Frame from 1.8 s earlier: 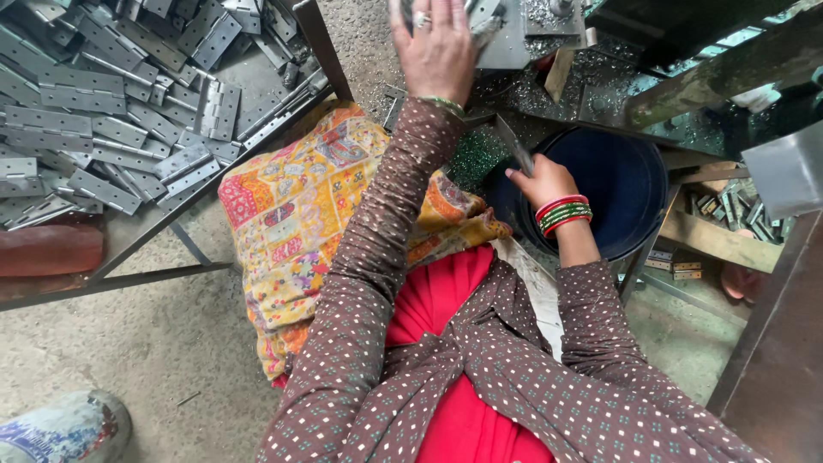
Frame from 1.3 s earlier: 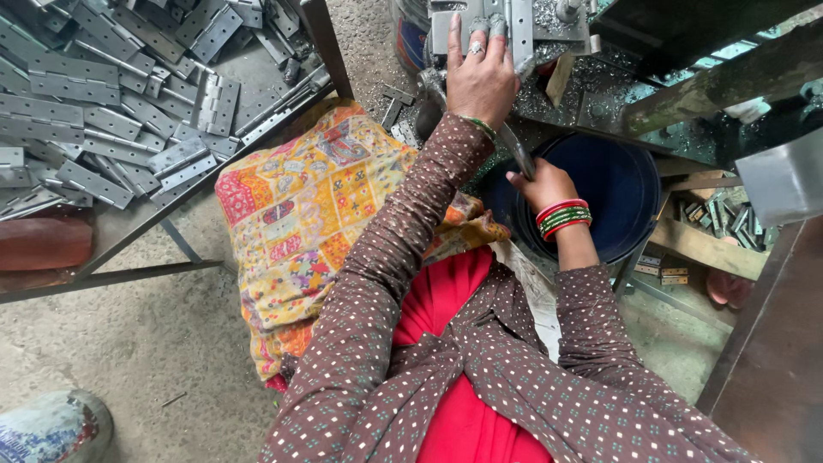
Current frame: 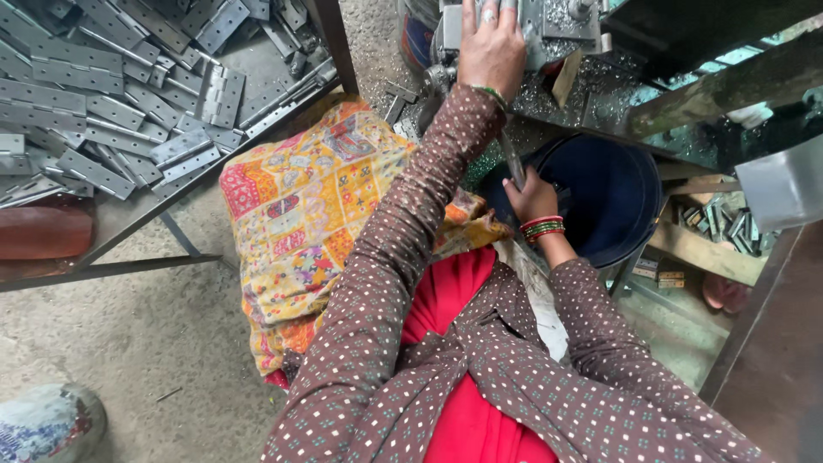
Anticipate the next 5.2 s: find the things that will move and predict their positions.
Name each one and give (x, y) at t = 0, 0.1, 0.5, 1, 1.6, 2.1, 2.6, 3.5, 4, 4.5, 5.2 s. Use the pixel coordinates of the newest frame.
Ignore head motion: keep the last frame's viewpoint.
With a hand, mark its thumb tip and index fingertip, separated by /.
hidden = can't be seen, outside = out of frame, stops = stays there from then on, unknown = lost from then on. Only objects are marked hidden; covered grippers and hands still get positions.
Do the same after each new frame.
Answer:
metal machine lever handle: (512, 161) (510, 162) (513, 165) (524, 152) (525, 152) (513, 149) (521, 147) (509, 147) (506, 144) (499, 155) (492, 159)
steel hinge with holes: (521, 15) (520, 16) (525, 7) (525, 6) (394, 12) hidden hidden hidden hidden hidden hidden
steel hinge with holes: hidden hidden hidden hidden hidden hidden hidden outside (493, 16) stops
left hand: (505, 38)/(504, 20) (510, 41)/(507, 25) (508, 23)/(505, 11) (514, 20)/(510, 15) (402, 37)/(389, 17) unknown
right hand: (503, 182)/(517, 182) (504, 182)/(517, 182) (508, 179)/(524, 181) (516, 181)/(535, 179) (512, 179)/(529, 177) (501, 176)/(520, 183) (506, 173)/(525, 179) (502, 170)/(523, 169) (499, 166)/(523, 167) (490, 172)/(510, 173) (486, 178)/(502, 175)

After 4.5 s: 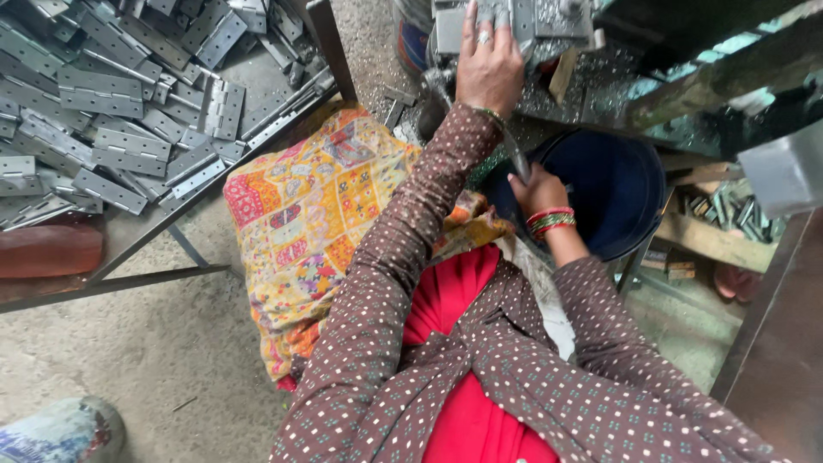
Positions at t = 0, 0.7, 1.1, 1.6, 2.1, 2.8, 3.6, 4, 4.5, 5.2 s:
steel hinge with holes: (513, 21) (512, 18) (526, 15) (519, 18) (513, 14) (520, 17) (496, 23) (516, 36) (516, 24) (515, 25)
left hand: (502, 47)/(499, 27) (501, 47)/(500, 34) (509, 33)/(509, 10) (504, 38)/(502, 28) (502, 36)/(499, 32) (510, 34)/(508, 34) (519, 38)/(516, 20) (508, 64)/(499, 40) (508, 45)/(505, 20) (506, 48)/(505, 19)
right hand: (508, 175)/(528, 176) (503, 181)/(520, 178) (515, 178)/(535, 178) (522, 181)/(545, 177) (515, 183)/(537, 178) (524, 179)/(545, 181) (521, 175)/(545, 176) (519, 173)/(543, 174) (510, 181)/(526, 181) (506, 186)/(521, 185)

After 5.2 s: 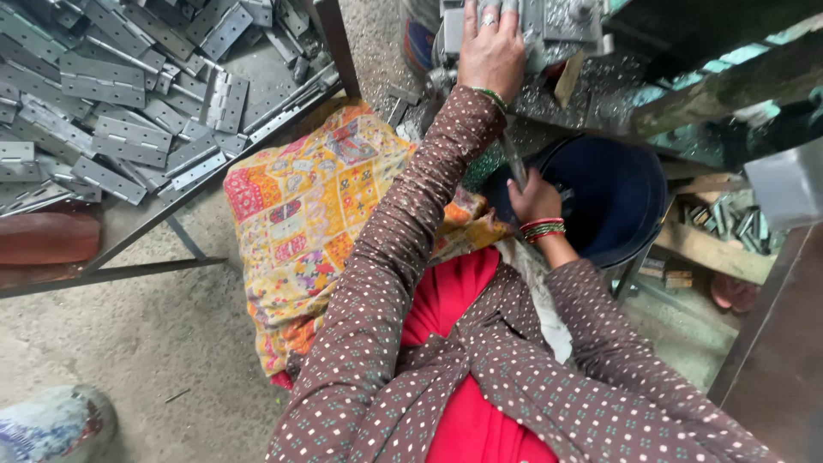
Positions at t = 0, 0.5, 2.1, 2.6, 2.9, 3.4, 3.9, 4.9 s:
metal machine lever handle: (514, 162) (520, 154) (511, 148) (509, 150) (515, 150) (515, 135) (509, 121) (511, 135)
steel hinge with holes: hidden hidden hidden hidden hidden (132, 129) outside (484, 12)
left hand: (510, 40)/(509, 10) (506, 20)/(504, 5) unknown
right hand: (508, 181)/(524, 180) (516, 175)/(536, 176) (501, 180)/(523, 186) (502, 179)/(526, 188) (504, 175)/(529, 184) (504, 160)/(529, 160) (503, 150)/(528, 149) (500, 155)/(526, 152)

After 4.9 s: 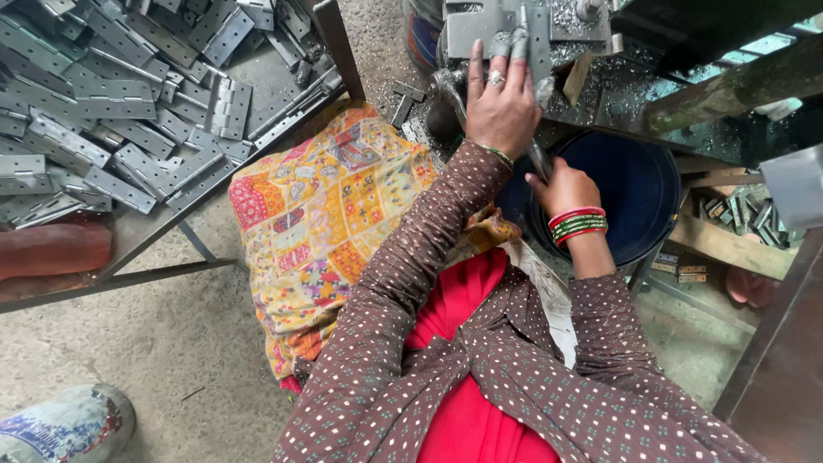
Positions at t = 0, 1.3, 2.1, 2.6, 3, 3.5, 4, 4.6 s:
metal machine lever handle: (539, 158) (533, 164) (536, 161) (540, 158) (524, 170) (538, 163) stops
steel hinge with holes: (525, 39) (532, 23) (542, 14) (542, 9) (540, 33) (536, 70) (496, 26) (533, 31)
left hand: (530, 87)/(514, 52) (526, 41)/(520, 19) (527, 24)/(527, 17) (522, 21)/(519, 18) (521, 13)/(522, 17) (527, 102)/(532, 77) (530, 50)/(525, 20) (522, 62)/(520, 41)
right hand: (527, 178)/(553, 175) (525, 188)/(549, 187) (530, 185)/(550, 185) (530, 189)/(553, 186) (515, 191)/(531, 188) (525, 185)/(547, 184) stops

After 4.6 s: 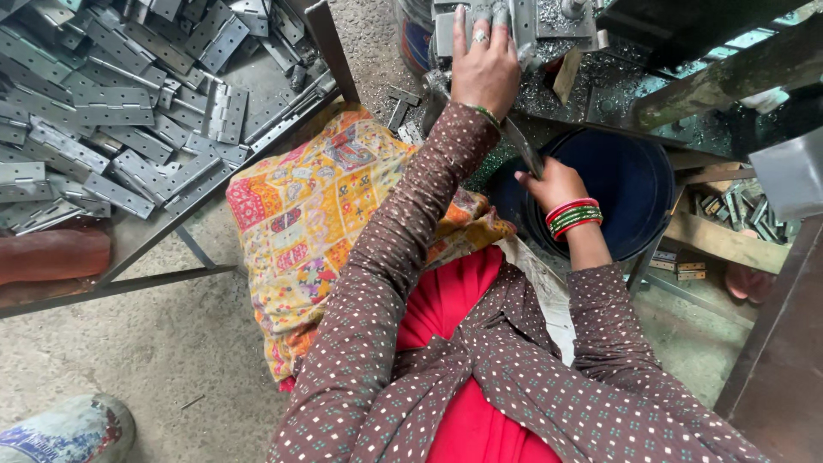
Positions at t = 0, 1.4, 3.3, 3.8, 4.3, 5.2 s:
steel hinge with holes: (513, 23) (519, 5) hidden hidden hidden hidden
left hand: (505, 54)/(501, 34) (508, 25)/(500, 22) unknown
right hand: (520, 176)/(541, 174) (523, 173)/(545, 171) (519, 182)/(538, 191) (520, 183)/(538, 193) (518, 177)/(536, 187) (522, 169)/(539, 181)

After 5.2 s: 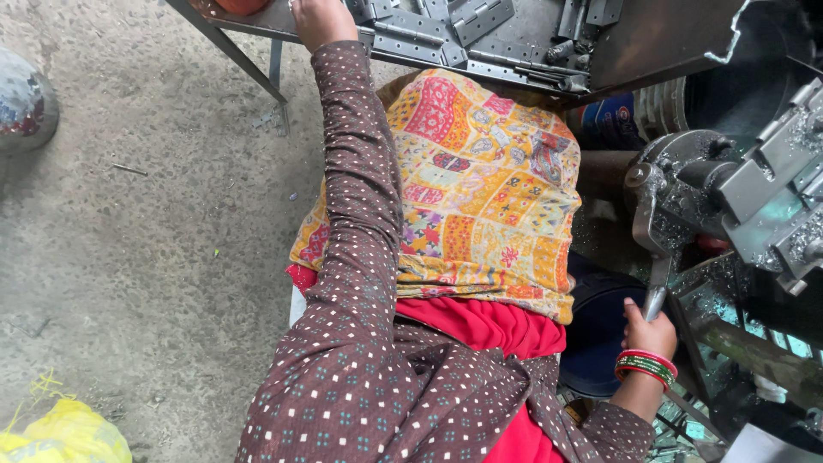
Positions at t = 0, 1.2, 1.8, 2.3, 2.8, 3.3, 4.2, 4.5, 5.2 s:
metal machine lever handle: (657, 287) (634, 267) (605, 264) (611, 266) (626, 266) (604, 265) (626, 270) stops
steel hinge with holes: (350, 10) (750, 201) (753, 188) (737, 184) (750, 182) (750, 176) (733, 196) (753, 245) (737, 192)
left hand: outside (703, 229)/(726, 207) (731, 196)/(750, 177) (718, 186)/(735, 171) (730, 190)/(730, 182) (723, 182)/(733, 170) (698, 223)/(705, 211) (736, 244)/(749, 237) (717, 220)/(725, 186)
right hand: (627, 299)/(628, 317) (615, 277)/(625, 289) (597, 271)/(599, 280) (596, 279)/(601, 290) (605, 282)/(613, 293) (590, 275)/(598, 287) (609, 281)/(617, 295) stops

